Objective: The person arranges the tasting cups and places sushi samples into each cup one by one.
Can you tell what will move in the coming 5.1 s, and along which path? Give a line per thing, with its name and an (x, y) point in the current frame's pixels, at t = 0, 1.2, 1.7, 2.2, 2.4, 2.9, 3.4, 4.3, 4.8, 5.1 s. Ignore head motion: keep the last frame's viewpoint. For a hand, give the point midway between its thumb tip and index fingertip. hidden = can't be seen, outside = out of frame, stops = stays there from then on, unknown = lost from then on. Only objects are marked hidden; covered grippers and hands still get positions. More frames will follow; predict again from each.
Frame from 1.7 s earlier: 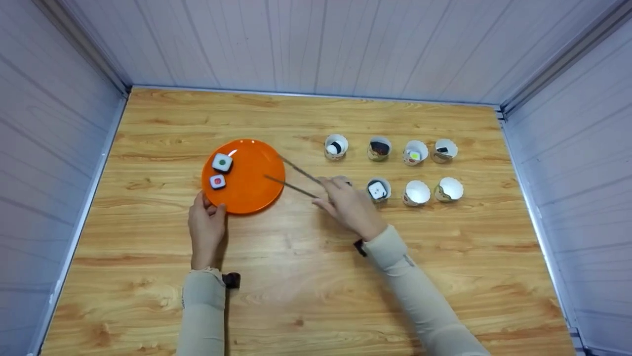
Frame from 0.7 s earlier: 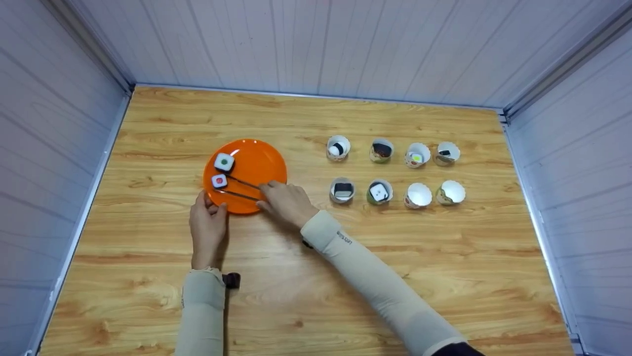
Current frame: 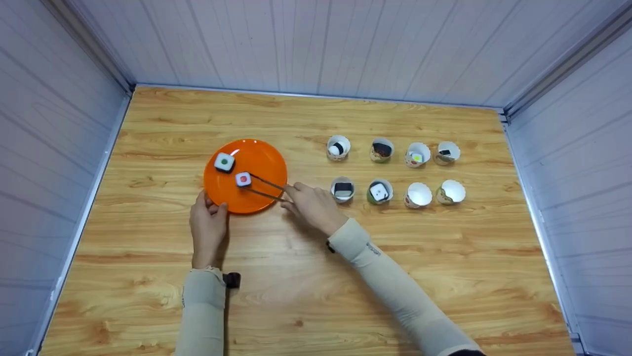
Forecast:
metal tongs: (269, 189) (428, 205) (435, 212) (427, 206) (401, 198) (345, 178) (286, 171) (248, 171) (263, 170) (299, 169)
sushi roll with red center: (243, 180) (407, 179) (420, 193) stops
sushi roll with green center: (224, 162) (224, 162) (224, 162) (224, 162) (224, 162) (224, 162) (224, 162) (225, 162) (239, 159) (274, 155)
right hand: (280, 196) (433, 218) (443, 228) (432, 222) (410, 211) (357, 188) (297, 176) (258, 176) (275, 174) (308, 175)

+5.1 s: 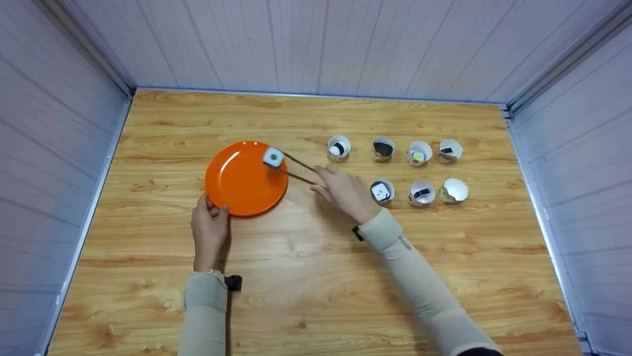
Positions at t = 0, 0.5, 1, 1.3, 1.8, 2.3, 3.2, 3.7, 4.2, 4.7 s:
metal tongs: (299, 170) (374, 180) (459, 199) (476, 206) (474, 210) (472, 207) (425, 192) (371, 184) (309, 191) (277, 190)
sushi roll with green center: (274, 157) (354, 162) (442, 175) (460, 184) (459, 188) stops
right hand: (308, 176) (385, 189) (465, 213) (481, 221) (480, 225) (479, 224) (432, 208) (383, 200) (324, 201) (293, 200)

